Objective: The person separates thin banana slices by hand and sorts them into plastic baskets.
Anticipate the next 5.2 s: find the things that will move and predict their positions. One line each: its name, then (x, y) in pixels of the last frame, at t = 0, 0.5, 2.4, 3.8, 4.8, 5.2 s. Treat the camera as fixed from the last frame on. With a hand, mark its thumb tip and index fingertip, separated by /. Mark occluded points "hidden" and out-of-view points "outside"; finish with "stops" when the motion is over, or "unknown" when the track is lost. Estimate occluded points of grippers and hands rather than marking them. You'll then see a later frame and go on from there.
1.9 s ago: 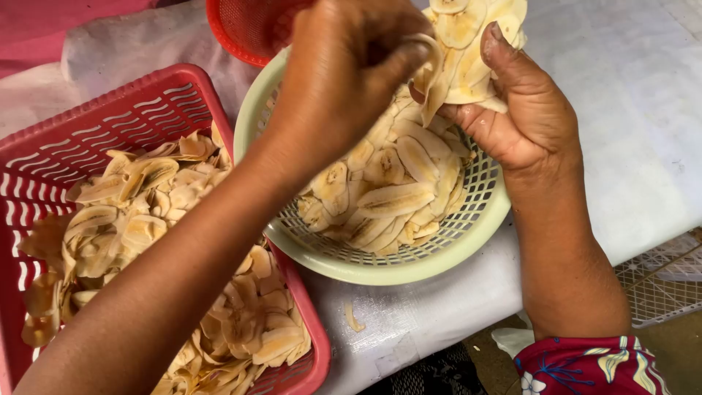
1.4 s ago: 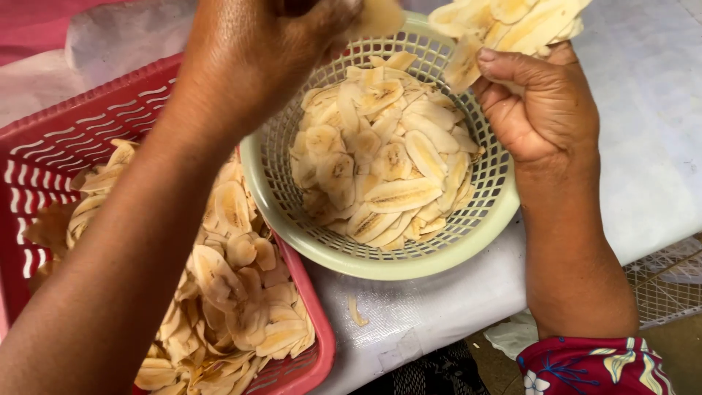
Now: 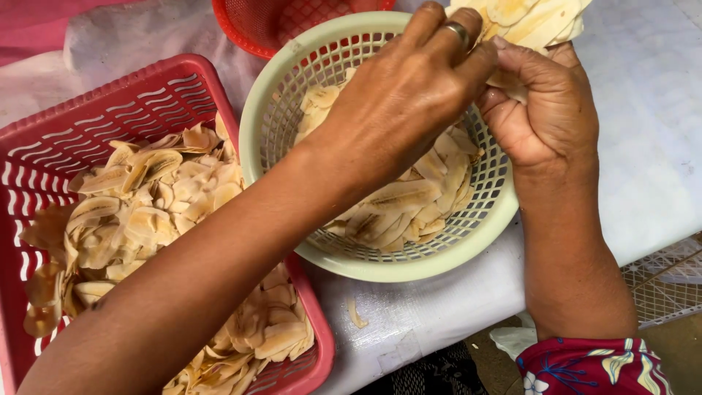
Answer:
stack of thin banana slices: (521, 24) (506, 42) (502, 43) (498, 55) (515, 38) (498, 49)
oval banana slice with golden center: hidden hidden hidden hidden (479, 21) (474, 61)
short oval banana slice: (417, 80) (385, 86) (386, 83) hidden hidden hidden
left hand: (450, 69)/(480, 42) (370, 67)/(384, 61) (403, 22)/(409, 20) unknown
right hand: (506, 47)/outside (582, 2)/outside (582, 2)/outside (565, 0)/outside outside outside

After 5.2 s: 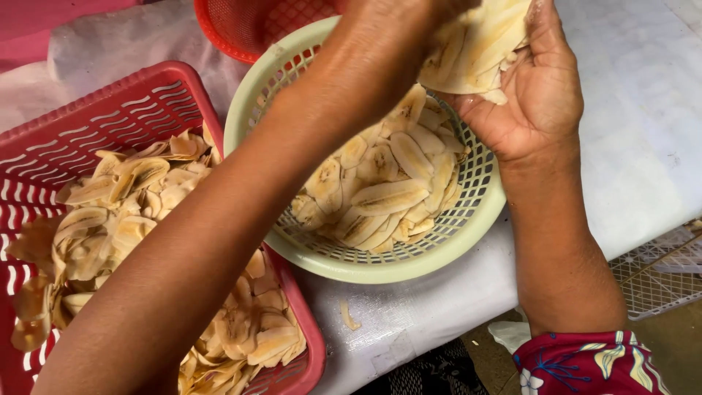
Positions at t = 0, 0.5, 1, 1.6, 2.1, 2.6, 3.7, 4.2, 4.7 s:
stack of thin banana slices: (477, 46) (479, 52) (472, 39) (472, 45) (484, 42) (486, 45) (468, 47) (484, 58) (467, 75)
oval banana slice with golden center: (453, 60) (448, 111) (443, 165) (413, 174) stops
left hand: (425, 25)/(448, 9) (428, 27)/(451, 17) (437, 145)/(439, 142) (389, 55)/(397, 51) (426, 19)/(413, 11) (441, 39)/(453, 5) outside/(386, 3) (498, 30)/(510, 7) (490, 28)/(493, 18)
right hand: outside outside (547, 0)/outside outside outside outside outside (567, 8)/(460, 4) outside/(467, 19)

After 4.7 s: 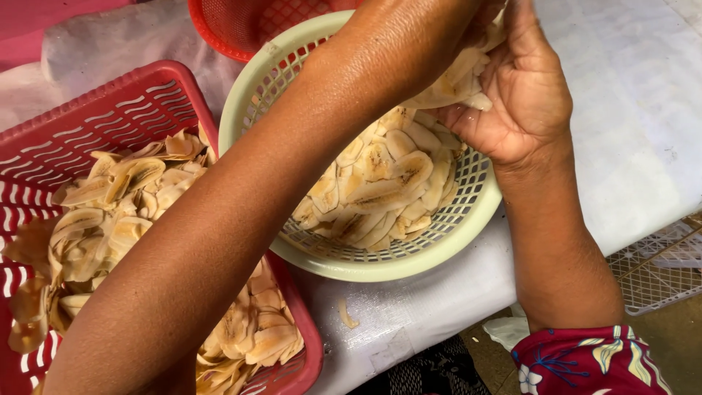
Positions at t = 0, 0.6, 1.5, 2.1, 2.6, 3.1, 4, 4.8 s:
stack of thin banana slices: (461, 71) (442, 48) (457, 62) (460, 38) (441, 65) (442, 52) (450, 50) (450, 66)
narrow banana slice: hidden hidden hidden hidden hidden (375, 21) (365, 159) (365, 159)
left hand: (483, 24)/(486, 14) (398, 128)/(395, 135) (452, 38)/(466, 20) (433, 80)/(439, 73) outside/(427, 10) outside (399, 53)/(413, 33) (441, 46)/(454, 18)
right hand: outside/(459, 15) outside outside (525, 1)/(451, 4) (491, 9)/(434, 4) (493, 2)/(440, 4) outside outside

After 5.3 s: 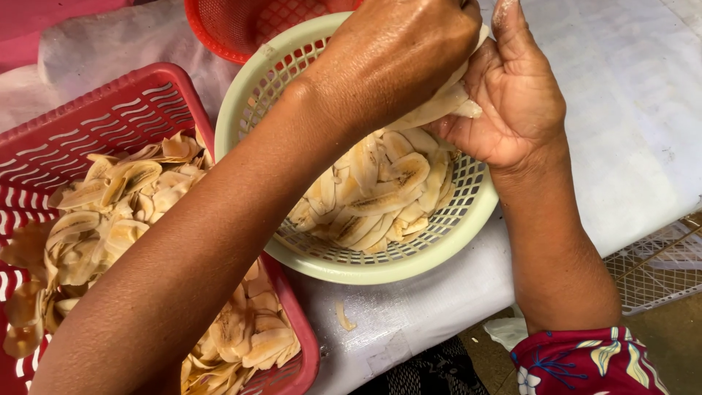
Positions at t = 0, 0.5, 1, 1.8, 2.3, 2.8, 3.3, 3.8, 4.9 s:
stack of thin banana slices: (444, 88) (442, 55) (442, 52) (457, 33) (468, 47) (461, 54) (472, 51) (434, 52) (452, 45)
left hand: (438, 47)/(441, 35) (350, 39)/(352, 28) (324, 60)/(330, 68) (419, 51)/(426, 39) (424, 40)/(441, 13) (436, 33)/(438, 15) (463, 18)/(456, 9) outside (410, 71)/(420, 29)
right hand: outside/(423, 7) outside outside (512, 1)/(454, 2) (504, 3)/outside (502, 6)/outside (496, 11)/(442, 4) (491, 0)/outside (498, 2)/outside

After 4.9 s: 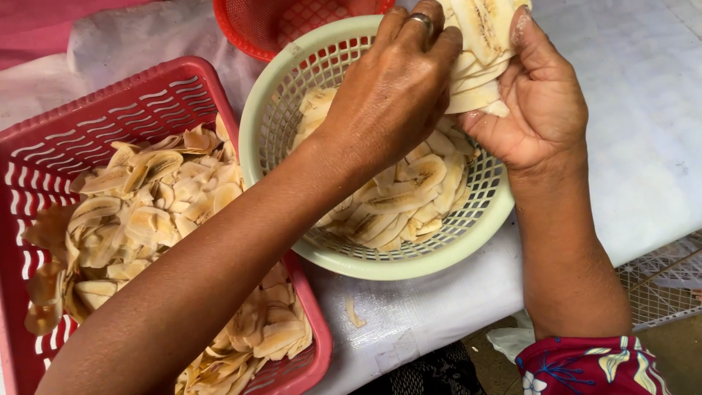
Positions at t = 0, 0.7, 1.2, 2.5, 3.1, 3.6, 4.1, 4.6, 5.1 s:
stack of thin banana slices: (477, 53) (487, 49) (486, 49) (454, 96) (455, 104) (473, 63) (488, 49) stops
left hand: (434, 77)/(447, 36) (370, 47)/(374, 45) (359, 52)/(369, 58) (455, 28)/(469, 24) (462, 53)/(475, 45) (430, 26)/(427, 12) (362, 147)/(377, 146) (363, 183)/(371, 177) (368, 204)/(387, 185)
right hand: (526, 12)/outside (549, 12)/outside (554, 6)/outside (507, 22)/(445, 34) (498, 32)/(448, 49) (530, 21)/(472, 8) (557, 8)/outside (553, 12)/outside (553, 12)/outside

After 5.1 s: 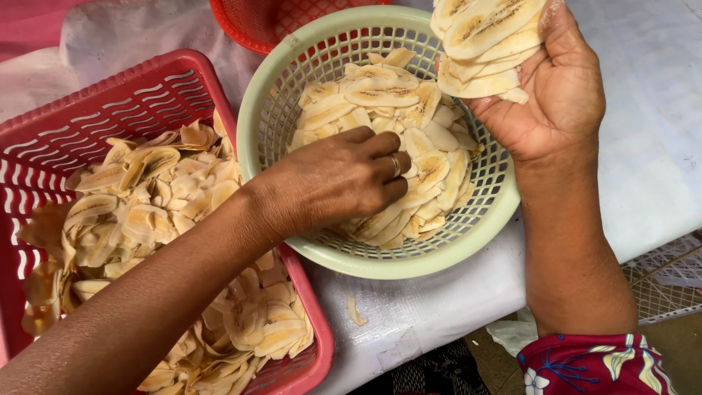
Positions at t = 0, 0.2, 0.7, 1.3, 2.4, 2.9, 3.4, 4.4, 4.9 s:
stack of thin banana slices: (488, 44) (488, 45) (489, 43) (495, 39) (458, 57) (469, 50) (458, 55) (467, 55) (465, 53)
long seeded banana slice: hidden hidden hidden (493, 20) (435, 28) (365, 200) (357, 198) stops
long seeded banana slice: hidden hidden hidden hidden hidden (448, 23) (448, 21) (358, 22) (332, 149)
left hand: (368, 201)/(387, 182) (369, 185)/(379, 170) (322, 149)/(327, 149) (366, 51)/(395, 32) unknown
right hand: (560, 1)/outside (559, 1)/outside outside outside (512, 11)/(455, 10) (520, 2)/(474, 9) (519, 7)/outside (520, 8)/outside (520, 6)/outside

